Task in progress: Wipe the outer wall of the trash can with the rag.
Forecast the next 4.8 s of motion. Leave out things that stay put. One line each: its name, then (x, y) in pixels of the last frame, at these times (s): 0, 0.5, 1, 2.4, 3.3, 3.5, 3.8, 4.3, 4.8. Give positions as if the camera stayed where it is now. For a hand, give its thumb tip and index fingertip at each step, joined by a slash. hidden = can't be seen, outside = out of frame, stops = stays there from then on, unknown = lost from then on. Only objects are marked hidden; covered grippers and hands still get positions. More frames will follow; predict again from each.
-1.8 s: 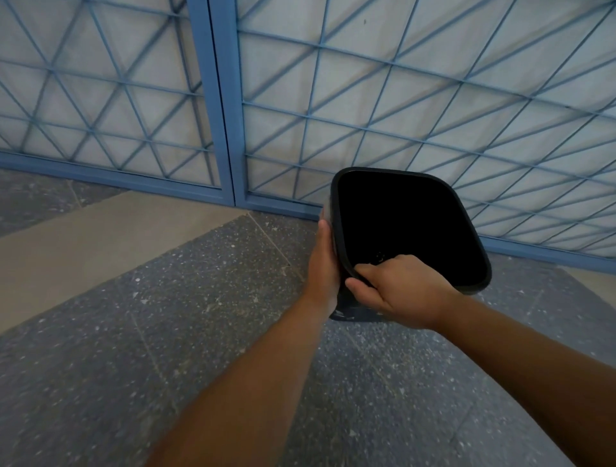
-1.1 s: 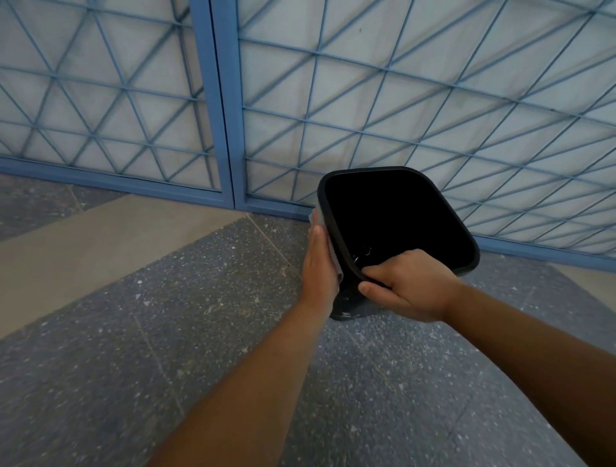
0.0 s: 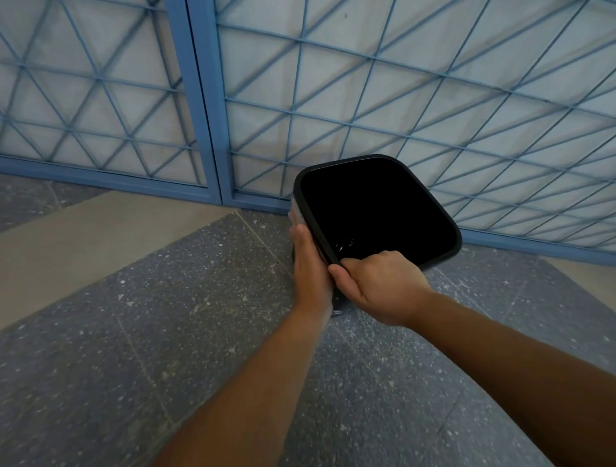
gray rag: (295, 216) (292, 215) (292, 214) (293, 229) (289, 220) (292, 219) (290, 218) (287, 218) (287, 214)
left hand: (299, 215)/(313, 212) (300, 217)/(306, 210) (298, 216)/(303, 208) (308, 230)/(297, 209) (302, 220)/(296, 205) (300, 219)/(304, 207) (301, 222)/(302, 209) (298, 222)/(299, 206) (297, 208)/(299, 197)
right hand: (334, 267)/(351, 283) (328, 267)/(348, 282) (325, 269)/(347, 283) (325, 270)/(347, 284) (312, 266)/(336, 279) (310, 265)/(337, 278) stops

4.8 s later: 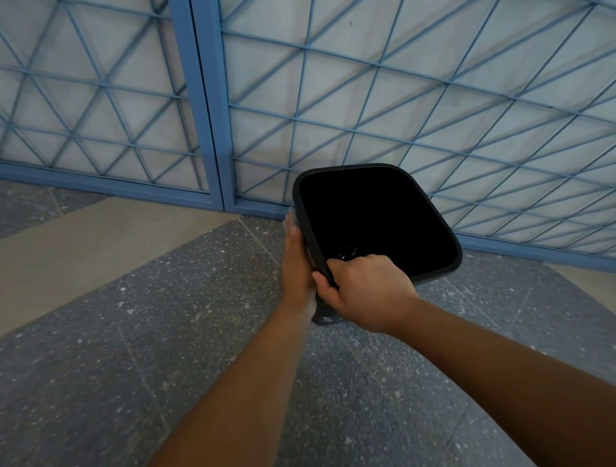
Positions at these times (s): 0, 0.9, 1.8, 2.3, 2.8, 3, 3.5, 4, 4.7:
left hand: (301, 214)/(303, 203) (297, 214)/(304, 201) (303, 224)/(298, 210) (305, 229)/(299, 208) (303, 217)/(298, 199) (300, 221)/(294, 203) (310, 227)/(300, 205) (302, 214)/(301, 202) (303, 215)/(307, 196)

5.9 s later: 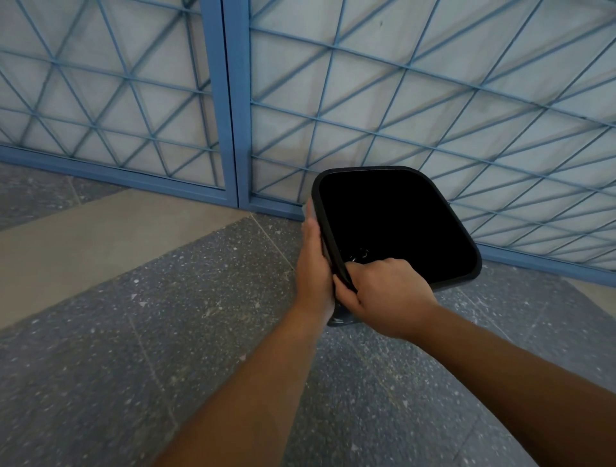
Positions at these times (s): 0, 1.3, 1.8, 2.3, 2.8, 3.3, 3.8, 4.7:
gray rag: (309, 212) (310, 234) (302, 251) (309, 255) (304, 258) (310, 258) (304, 242) (305, 257)
left hand: (316, 212)/(322, 206) (313, 229)/(313, 214) (305, 248)/(317, 241) (317, 251)/(315, 235) (303, 244)/(310, 241) (308, 251)/(313, 236) (302, 226)/(311, 226) (306, 245)/(321, 240)

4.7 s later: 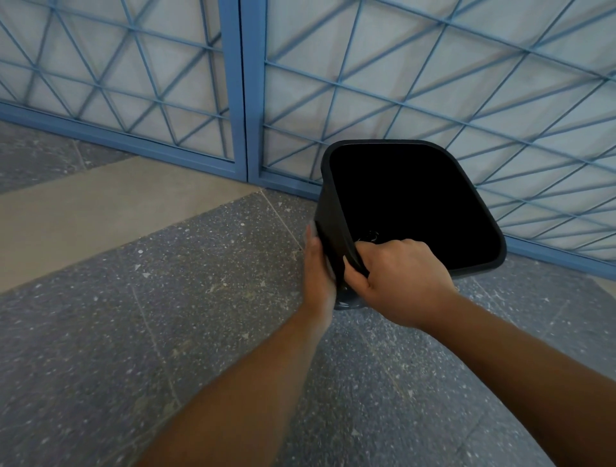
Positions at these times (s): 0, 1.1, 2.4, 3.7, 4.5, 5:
gray rag: (316, 236) (322, 241) (318, 249) (315, 234) (315, 232) (316, 248)

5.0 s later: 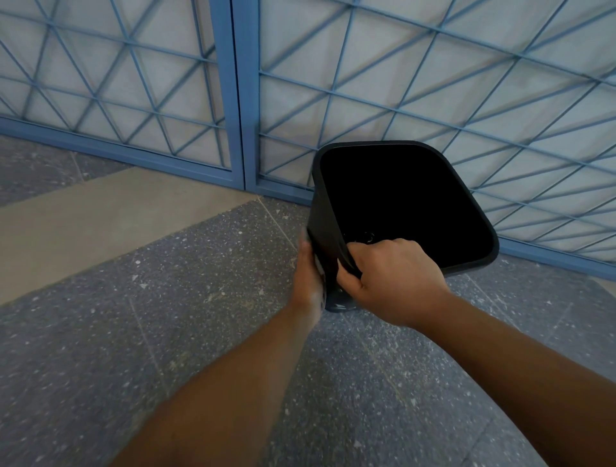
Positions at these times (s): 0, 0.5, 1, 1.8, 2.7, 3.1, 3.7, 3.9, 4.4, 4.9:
black square trash can: (397, 219) (397, 217) (394, 218) (395, 215) (398, 214) (405, 218) (403, 231) (409, 235) (441, 241) (422, 233)
gray rag: (314, 255) (317, 235) (310, 250) (311, 235) (314, 232) (321, 201) (288, 213) (295, 220) (298, 232) (293, 227)
left hand: (307, 233)/(331, 227) (311, 215)/(321, 217) (297, 232)/(333, 230) (309, 214)/(326, 220) (315, 214)/(334, 218) (319, 206)/(335, 186) (291, 176)/(299, 180) (292, 185)/(300, 186) (294, 200)/(301, 197) (288, 196)/(303, 191)
right hand: (334, 261)/(361, 273) (334, 260)/(362, 273) (333, 262)/(364, 275) (333, 260)/(362, 276) (332, 249)/(364, 271) (334, 242)/(356, 266) (435, 286)/(429, 265) (426, 280)/(433, 268) (379, 229)/(401, 251) (353, 219)/(367, 234)

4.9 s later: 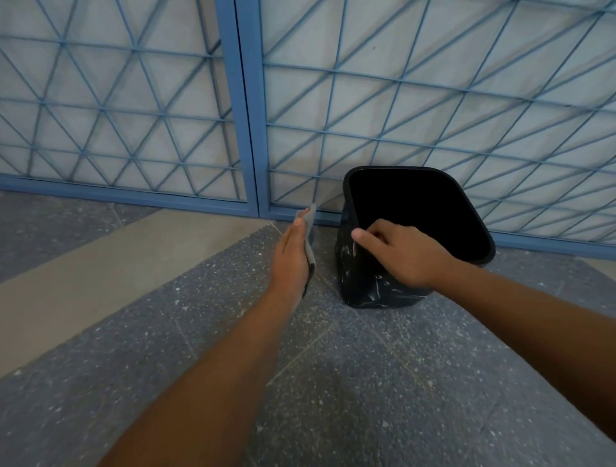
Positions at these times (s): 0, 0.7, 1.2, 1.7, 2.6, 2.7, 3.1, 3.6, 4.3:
gray rag: (308, 243) (341, 207) (337, 214) (335, 215) (331, 214) (331, 211) (332, 231) (326, 213) (328, 210)
left hand: (302, 219)/(312, 213) (344, 201)/(359, 207) (341, 213)/(354, 215) (341, 215)/(355, 214) (336, 212)/(359, 216) (338, 214)/(356, 218) (338, 227)/(346, 222) (330, 211)/(355, 218) (333, 211)/(358, 216)
right hand: (355, 229)/(368, 241) (368, 263)/(394, 278) (370, 266)/(391, 277) (364, 266)/(384, 277) (362, 268)/(387, 283) stops

